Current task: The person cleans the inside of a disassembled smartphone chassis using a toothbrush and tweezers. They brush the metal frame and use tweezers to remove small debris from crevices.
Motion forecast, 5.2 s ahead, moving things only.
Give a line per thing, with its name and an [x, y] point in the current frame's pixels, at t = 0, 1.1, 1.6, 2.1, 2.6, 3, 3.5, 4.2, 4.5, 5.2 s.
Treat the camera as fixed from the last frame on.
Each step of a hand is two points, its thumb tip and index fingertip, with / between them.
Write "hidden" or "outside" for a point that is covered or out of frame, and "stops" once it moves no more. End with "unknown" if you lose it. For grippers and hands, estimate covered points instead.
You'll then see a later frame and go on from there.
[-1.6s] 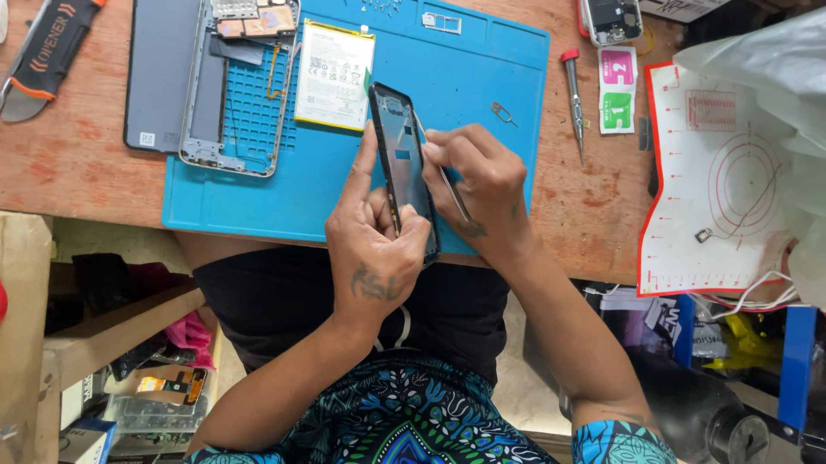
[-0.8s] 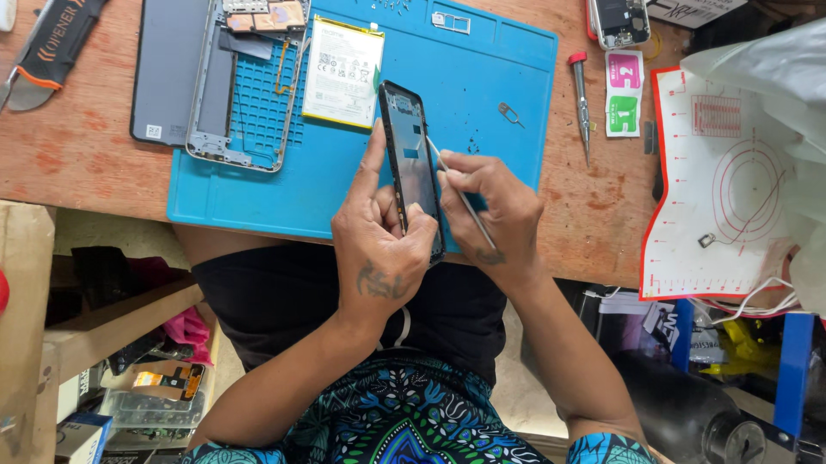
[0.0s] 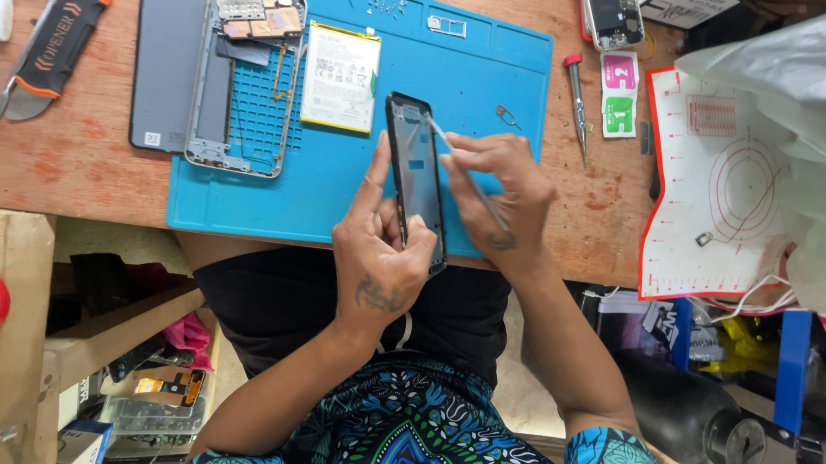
black phone chassis with silver metal plate: [417, 180] [462, 227] [458, 222] [447, 224] [436, 211] [439, 214] [432, 215] [441, 231] stops
metal tweezers: [467, 174] [549, 159] [509, 176] [526, 175] [527, 187] [514, 173] [498, 176] [516, 154] [493, 170] [507, 175]
left hand: [417, 224]/[379, 134] [445, 279]/[438, 188] [444, 281]/[440, 184] [438, 265]/[425, 175] [423, 241]/[395, 155] [425, 241]/[398, 158] [416, 235]/[395, 158] [426, 261]/[413, 171] stops
right hand: [448, 158]/[459, 156] [497, 173]/[495, 172] [483, 171]/[494, 186] [485, 165]/[504, 179] [486, 175]/[487, 179] [468, 174]/[477, 184] [469, 168]/[492, 188] [474, 158]/[478, 159] [472, 162]/[481, 165] [489, 161]/[499, 170]

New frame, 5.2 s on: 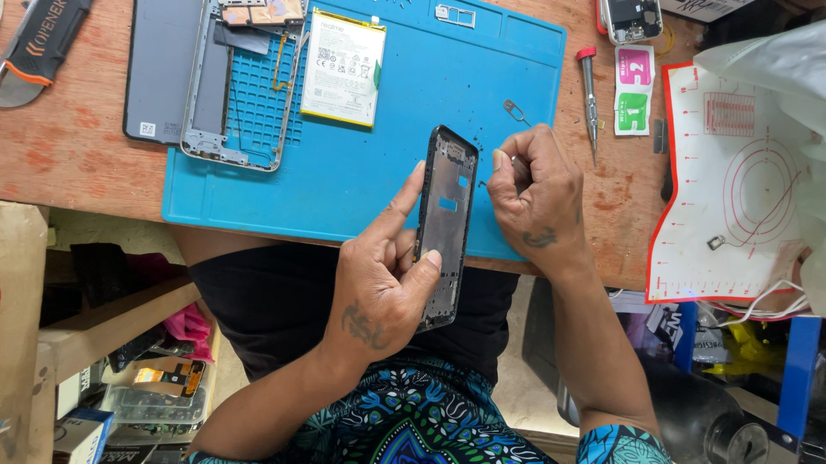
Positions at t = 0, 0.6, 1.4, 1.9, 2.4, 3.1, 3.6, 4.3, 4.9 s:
black phone chassis with silver metal plate: [445, 227] [413, 185] [435, 165] [424, 169] [424, 169] [424, 169] [430, 163] [427, 150] [424, 133]
metal tweezers: [519, 170] [545, 188] [552, 176] [537, 175] [536, 179] [558, 182] stops
white and green toothbrush: outside outside outside outside outside [566, 239] [497, 243] [440, 296] [464, 266]
left hand: [433, 257]/[418, 165] [407, 217]/[389, 127] [399, 165]/[396, 127] outside outside [425, 199]/[401, 127] [424, 193]/[391, 168] [387, 163]/[396, 124] [381, 157]/[389, 112]
right hand: [500, 155]/[510, 165] [519, 188]/[537, 158] [535, 177]/[540, 156] [530, 173]/[545, 154] [547, 171]/[561, 160] [529, 206]/[532, 173] [477, 233]/[465, 208] [471, 266]/[461, 258] [480, 255]/[480, 248]

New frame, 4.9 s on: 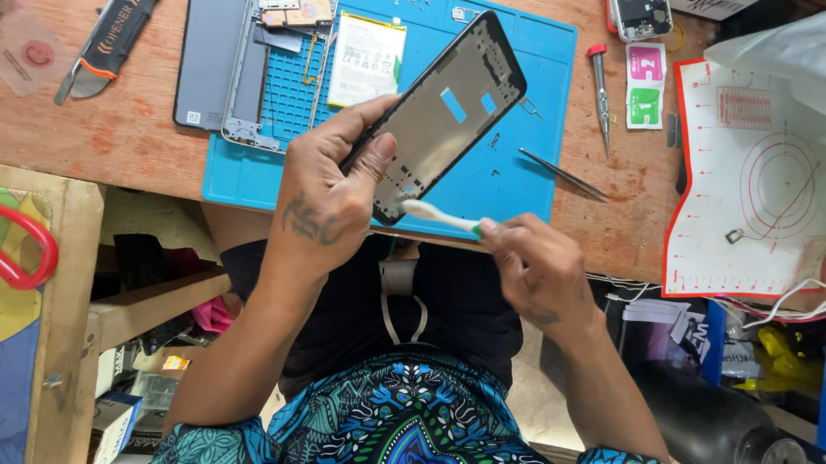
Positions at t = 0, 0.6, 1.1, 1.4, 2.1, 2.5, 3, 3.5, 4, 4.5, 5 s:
black phone chassis with silver metal plate: [436, 119] [436, 138] [432, 149] [424, 154] [402, 178] [395, 180] [387, 189] [384, 189] [416, 228] [414, 186] [415, 209]
white and green toothbrush: [467, 226] [484, 218] [482, 223] [498, 209] [522, 201] [555, 168] [516, 205] [517, 216] [538, 155] [545, 158] [536, 159]
left hand: [397, 140]/[405, 102] [400, 150]/[411, 113] [391, 160]/[402, 124] [385, 163]/[395, 130] [364, 173]/[373, 146] [358, 174]/[364, 149] [352, 181]/[358, 159] [346, 181]/[356, 157] [362, 199]/[381, 182] [454, 278]/[364, 133] [468, 240]/[425, 147]
right hand: [490, 242]/[489, 234] [499, 236]/[499, 238] [500, 234]/[507, 245] [511, 232]/[512, 231] [525, 219]/[537, 217] [562, 193]/[571, 186] [531, 223]/[540, 220] [530, 237]/[534, 226] [512, 189]/[501, 185] [506, 187]/[495, 184] [515, 202]/[509, 165]

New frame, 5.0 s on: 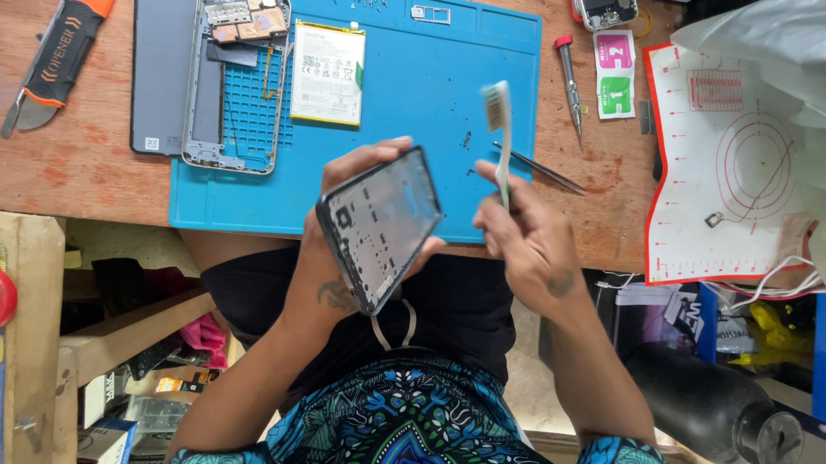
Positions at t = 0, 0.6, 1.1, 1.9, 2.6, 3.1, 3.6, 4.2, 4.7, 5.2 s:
black phone chassis with silver metal plate: [382, 226] [363, 248] [366, 246] [366, 224] [376, 237] [405, 253] [409, 252] [373, 216] stops
metal tweezers: [541, 169] [541, 169] [541, 169] [541, 169] [607, 167] [493, 263] [487, 262] [484, 258] stops
white and green toothbrush: [503, 161] [459, 252] [475, 260] [563, 218] [579, 204] stops
left hand: [440, 251]/[386, 163] [428, 255]/[373, 186] [428, 254]/[372, 187] [430, 240]/[379, 160] [434, 246]/[386, 168] [445, 243]/[411, 182] [446, 242]/[419, 182] [432, 232]/[391, 157] stops
right hand: [487, 206]/[479, 168] [479, 284]/[468, 248] [493, 288]/[478, 250] [581, 232]/[591, 222] [574, 162]/[585, 163] [473, 257]/[492, 253] [461, 250]/[483, 253] [459, 243]/[484, 255] [456, 247]/[479, 258] [458, 240]/[477, 248]

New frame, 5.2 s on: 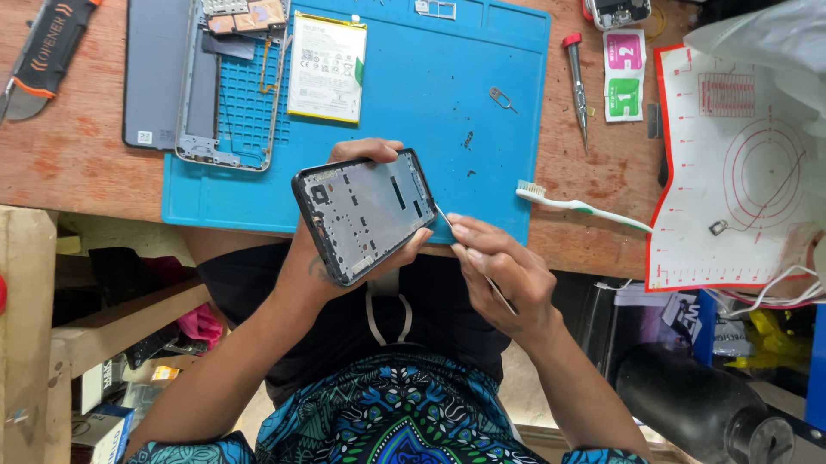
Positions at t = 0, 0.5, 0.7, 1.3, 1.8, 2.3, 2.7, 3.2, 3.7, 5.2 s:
black phone chassis with silver metal plate: [365, 215] [368, 215] [363, 215] [364, 211] [364, 214] [361, 213] [359, 211] [349, 203] [361, 217] [373, 242]
metal tweezers: [478, 262] [472, 250] [477, 265] [466, 232] [472, 250] [470, 238] [466, 223] [473, 208] [482, 259] [491, 274]
left hand: [429, 239]/[392, 157] [427, 237]/[389, 157] [425, 239]/[389, 157] [424, 237]/[388, 153] [425, 238]/[389, 153] [423, 240]/[387, 156] [421, 242]/[385, 156] [420, 235]/[380, 152] [422, 243]/[388, 157] [432, 261]/[401, 182]
right hand: [455, 242]/[474, 252] [451, 238]/[475, 254] [451, 241]/[470, 249] [441, 218]/[460, 227] [447, 225]/[465, 237] [445, 216]/[466, 229] [443, 206]/[463, 220] [444, 194]/[462, 198] [457, 245]/[477, 253] [466, 257]/[487, 265]

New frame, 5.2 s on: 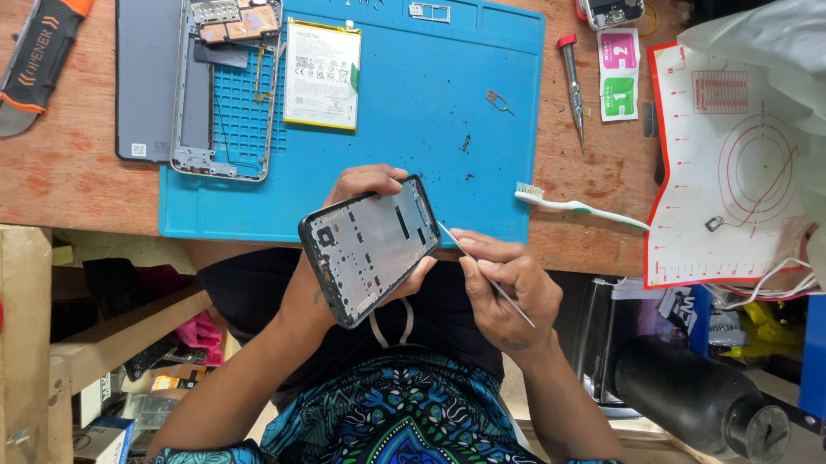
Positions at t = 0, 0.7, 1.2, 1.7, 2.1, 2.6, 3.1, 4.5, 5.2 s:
black phone chassis with silver metal plate: [370, 249] [379, 253] [367, 244] [349, 196] [360, 178] [356, 154] [353, 131] [268, 149] [278, 145]
metal tweezers: [488, 276] [481, 285] [470, 259] [471, 231] [477, 259] [466, 282] [458, 260] hidden hidden
white and green toothbrush: [581, 208] [581, 208] [581, 208] [581, 208] [581, 208] [581, 208] [581, 208] [531, 132] [526, 159]
left hand: [429, 265]/[396, 189] [436, 267]/[402, 191] [425, 270]/[399, 189] [416, 248]/[389, 167] [414, 249]/[400, 174] [373, 193]/[393, 145] [374, 186]/[378, 178] [309, 178]/[331, 123] [313, 171]/[337, 118]
right hand: [463, 260]/[484, 268] [455, 269]/[478, 279] [446, 239]/[468, 254] [445, 220]/[468, 227] [451, 248]/[471, 256] [439, 268]/[462, 273] [434, 244]/[456, 254] [542, 151]/[550, 129] [546, 183]/[540, 161]

